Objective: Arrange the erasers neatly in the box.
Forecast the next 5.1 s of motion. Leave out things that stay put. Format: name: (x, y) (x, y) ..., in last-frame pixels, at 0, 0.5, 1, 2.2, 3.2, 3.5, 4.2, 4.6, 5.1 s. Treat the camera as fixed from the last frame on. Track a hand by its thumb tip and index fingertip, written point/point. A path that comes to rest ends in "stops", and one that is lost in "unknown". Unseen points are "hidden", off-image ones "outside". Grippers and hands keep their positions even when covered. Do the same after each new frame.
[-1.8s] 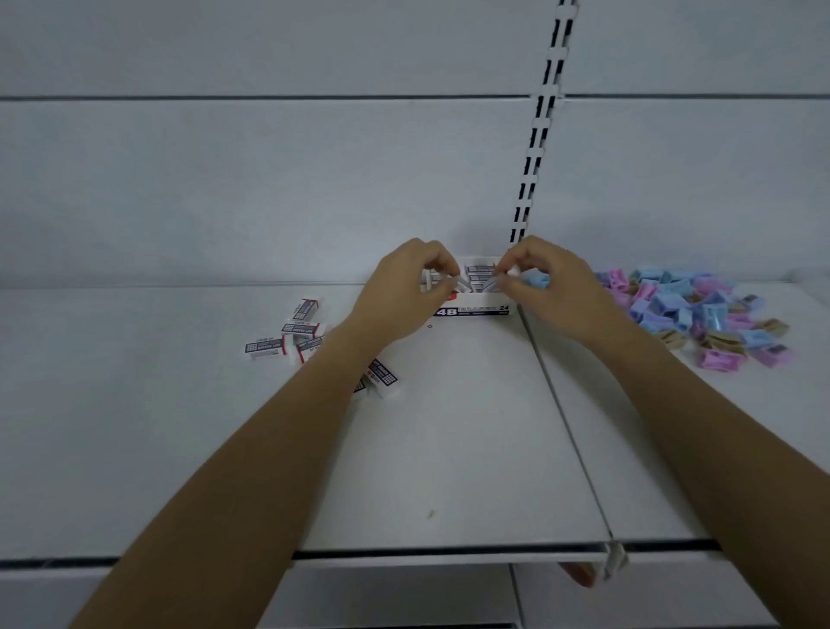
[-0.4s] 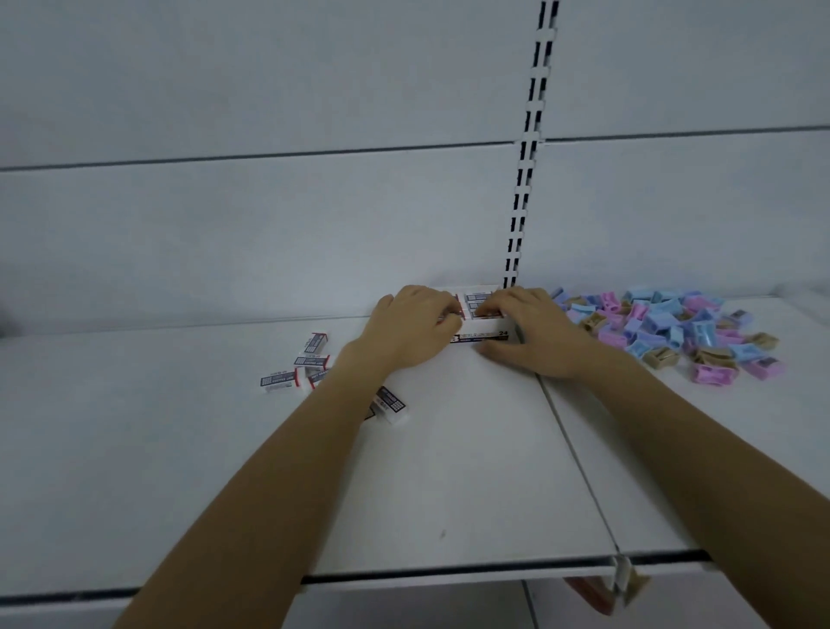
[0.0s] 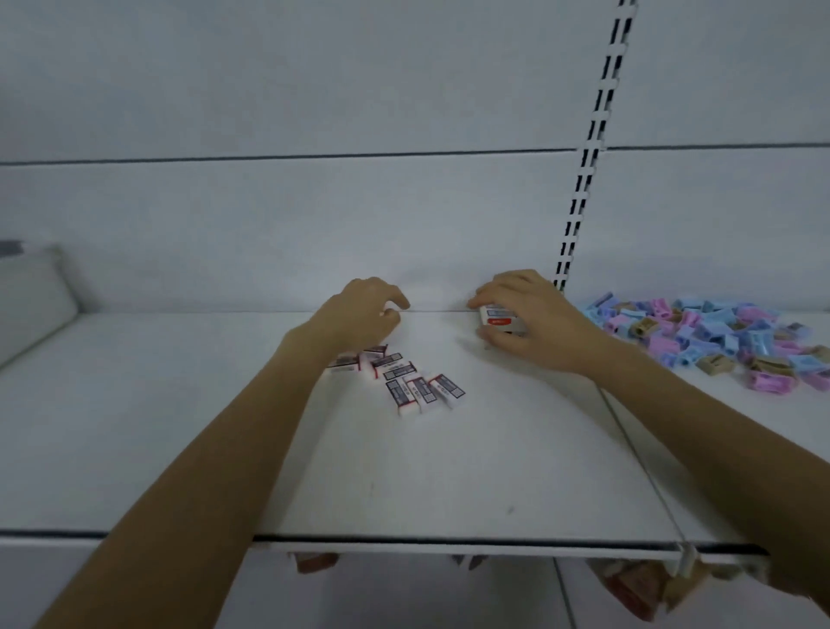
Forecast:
white eraser with printed sleeve: (372, 333) (372, 333) (402, 319) (528, 294) stops
white eraser with printed sleeve: (373, 351) (373, 351) (368, 309) (501, 294) stops
white eraser with printed sleeve: (344, 363) (344, 363) (344, 363) (344, 363) (344, 363) (397, 346) (435, 305) (500, 291) (502, 300)
white eraser with printed sleeve: (447, 388) (447, 388) (447, 388) (447, 388) (447, 388) (449, 377) (480, 330) (561, 277) (532, 299)
left hand: (391, 310)/(405, 304) (338, 373)/(344, 350) (357, 313)/(364, 299) (496, 287)/(494, 291) (394, 334)/(397, 320) (380, 349)/(396, 330) (426, 306)/(430, 287) (484, 292)/(488, 284) (486, 294)/(487, 297)
right hand: (474, 331)/(472, 315) (398, 326)/(358, 319) (406, 322)/(395, 315) (549, 291)/(532, 290) (459, 360)/(442, 346) (452, 382)/(435, 374) (487, 335)/(463, 314) (551, 294)/(540, 255) (544, 296)/(531, 295)

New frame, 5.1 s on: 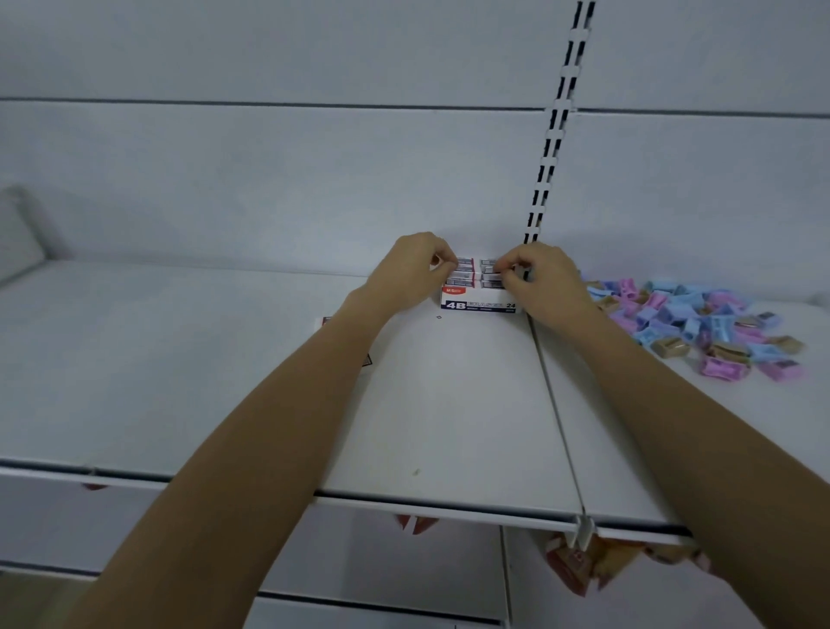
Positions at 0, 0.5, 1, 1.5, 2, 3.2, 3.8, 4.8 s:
white eraser with printed sleeve: (332, 320) (332, 320) (332, 320) (363, 315) (387, 296) (461, 274) stops
white eraser with printed sleeve: (367, 359) (367, 359) (367, 359) (382, 348) (425, 314) (495, 276) stops
white eraser with printed sleeve: (336, 331) (336, 331) (336, 331) (336, 331) (336, 331) (336, 331) (336, 331) (352, 319)
left hand: (448, 262)/(451, 266) (464, 281)/(458, 292) (388, 282)/(395, 256) (359, 327)/(369, 305) (396, 311)/(406, 294) (462, 257)/(463, 260) (452, 274)/(461, 273) (386, 313)/(383, 304)
right hand: (506, 268)/(495, 267) (512, 273)/(492, 269) (477, 280)/(474, 262) (394, 350)/(376, 347) (422, 321)/(410, 298) (509, 270)/(501, 261) (503, 277)/(495, 271) (390, 352)/(358, 348)

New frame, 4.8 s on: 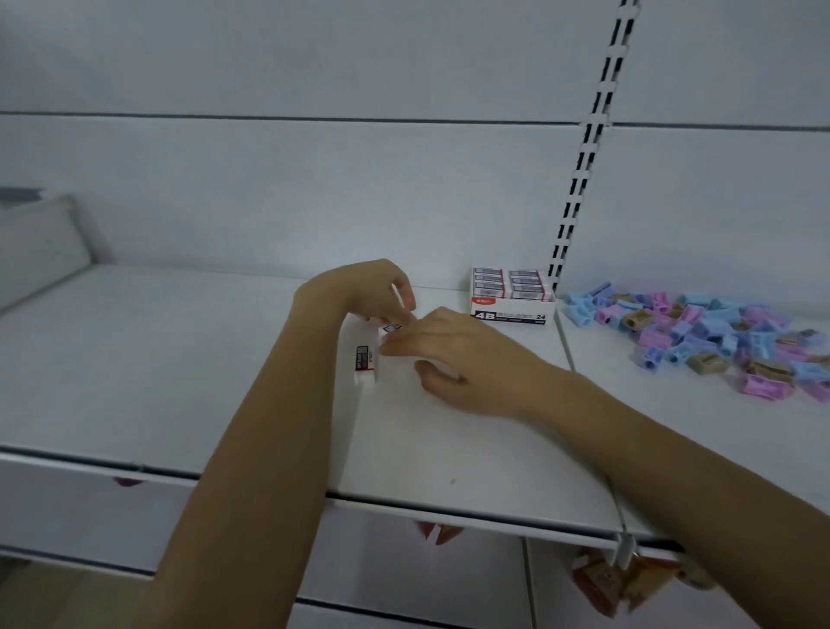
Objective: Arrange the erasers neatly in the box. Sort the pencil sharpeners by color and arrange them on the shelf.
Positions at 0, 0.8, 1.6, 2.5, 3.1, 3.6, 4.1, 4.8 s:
white eraser with printed sleeve: (390, 328) (409, 318) (493, 277) (488, 292) (493, 293) hidden hidden hidden
white eraser with printed sleeve: (363, 361) (443, 345) (529, 286) (526, 296) (527, 295) hidden hidden hidden
light blue pencil sharpener: hidden hidden hidden hidden hidden hidden (605, 298) (674, 242)
brown pencil sharpener: hidden hidden hidden hidden hidden hidden (655, 304) (772, 263)
left hand: (415, 321)/(412, 313) (399, 327)/(421, 319) (493, 285)/(486, 268) (491, 299)/(495, 276) (512, 297)/(502, 269) (571, 278)/(605, 276) (583, 295)/(603, 295) (670, 252)/(678, 234)
right hand: (423, 361)/(390, 356) (457, 348)/(443, 326) (549, 285)/(536, 274) (537, 302)/(529, 284) (517, 302)/(522, 264) (639, 331)/(635, 300) (646, 319)/(627, 295) (744, 278)/(737, 232)

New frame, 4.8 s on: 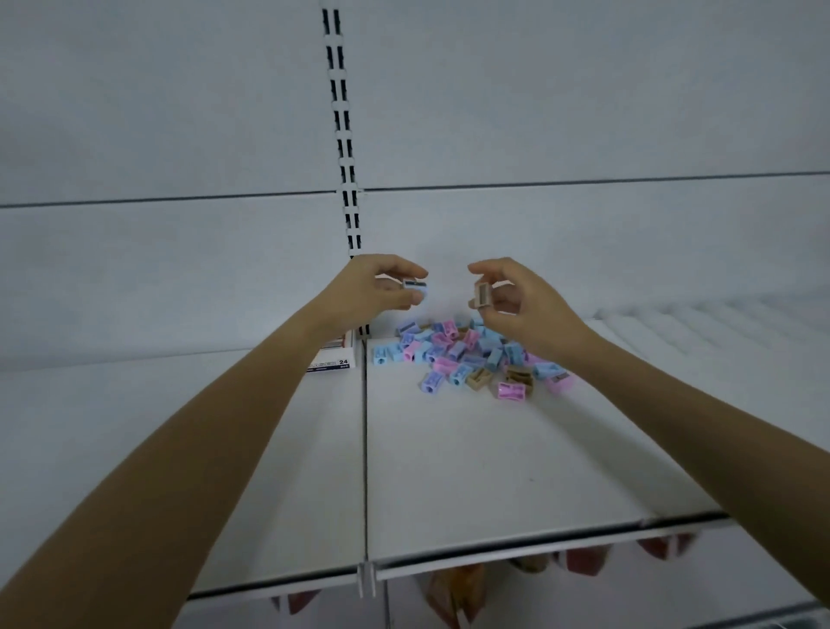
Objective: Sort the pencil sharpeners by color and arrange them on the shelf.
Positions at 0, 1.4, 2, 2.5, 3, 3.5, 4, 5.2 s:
light blue pencil sharpener: (415, 285) (638, 295) (633, 316) stops
brown pencil sharpener: (482, 294) (695, 269) (666, 313) stops
light blue pencil sharpener: hidden hidden hidden hidden hidden (390, 354) (383, 339) (545, 303)
light blue pencil sharpener: hidden hidden hidden hidden hidden hidden (401, 350) (593, 337)
left hand: (423, 292)/(428, 275) (638, 301)/(633, 288) (625, 309)/(621, 310) (620, 307)/(620, 305) (565, 282)/(562, 275) (373, 343)/(384, 331) (384, 347)/(393, 324) (533, 315)/(541, 295)
right hand: (477, 306)/(463, 271) (687, 281)/(675, 260) (667, 306)/(660, 306) (672, 308)/(656, 315) (636, 299)/(613, 284) (455, 332)/(439, 325) (396, 361)/(392, 333) (583, 345)/(576, 330)

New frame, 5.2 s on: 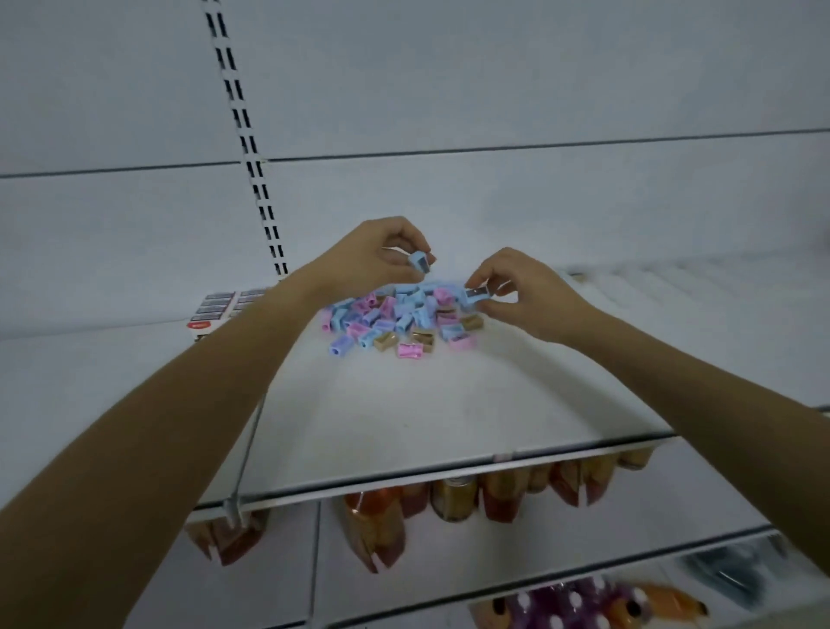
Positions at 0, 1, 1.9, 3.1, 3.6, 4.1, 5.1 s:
light blue pencil sharpener: (419, 262) (616, 245) (617, 278) hidden (613, 274) stops
light blue pencil sharpener: (476, 294) (705, 265) (644, 276) stops
left hand: (423, 276)/(427, 256) (615, 244)/(609, 245) (606, 259)/(602, 263) (520, 234)/(501, 238) (301, 287)/(320, 276) (336, 318)/(323, 298) (318, 277)/(317, 261)
right hand: (476, 304)/(469, 290) (701, 268)/(684, 257) (657, 263)/(639, 266) (567, 286)/(546, 284) (408, 327)/(389, 322) (373, 281)/(354, 280) (353, 310)/(343, 289)

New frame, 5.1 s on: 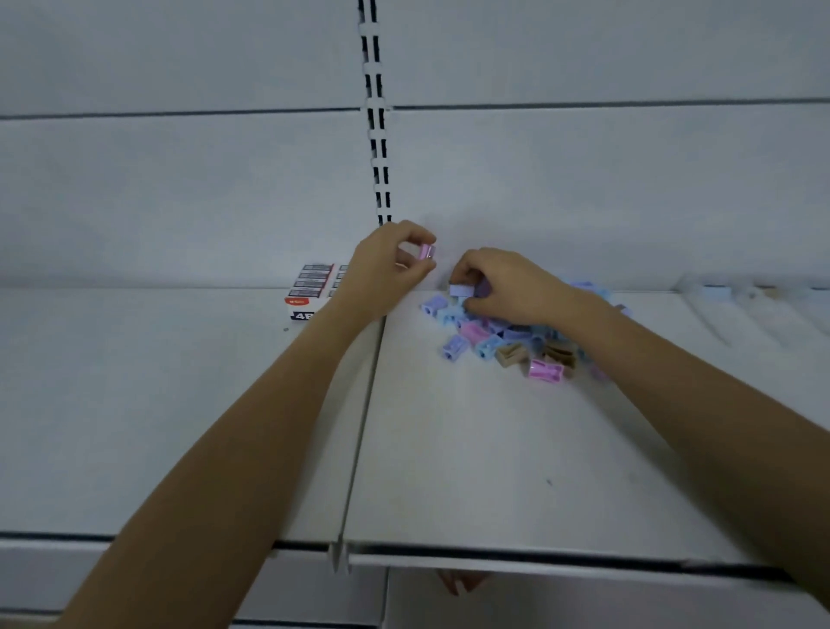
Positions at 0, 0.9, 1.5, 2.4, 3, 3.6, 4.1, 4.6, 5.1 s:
pink pencil sharpener: (427, 252) (435, 253) (709, 251) outside outside outside outside stops
lavender-blue pencil sharpener: (462, 291) (506, 255) (823, 321) outside outside outside outside (744, 291) (723, 305)
left hand: (430, 259)/(431, 240) (464, 261)/(441, 245) (749, 259)/(717, 241) outside outside outside outside (705, 286)/(691, 271) (725, 298)/(708, 288)
right hand: (464, 302)/(453, 275) (498, 260)/(491, 241) (796, 319)/(756, 315) outside outside outside outside (752, 287)/(739, 276) (724, 302)/(717, 305)

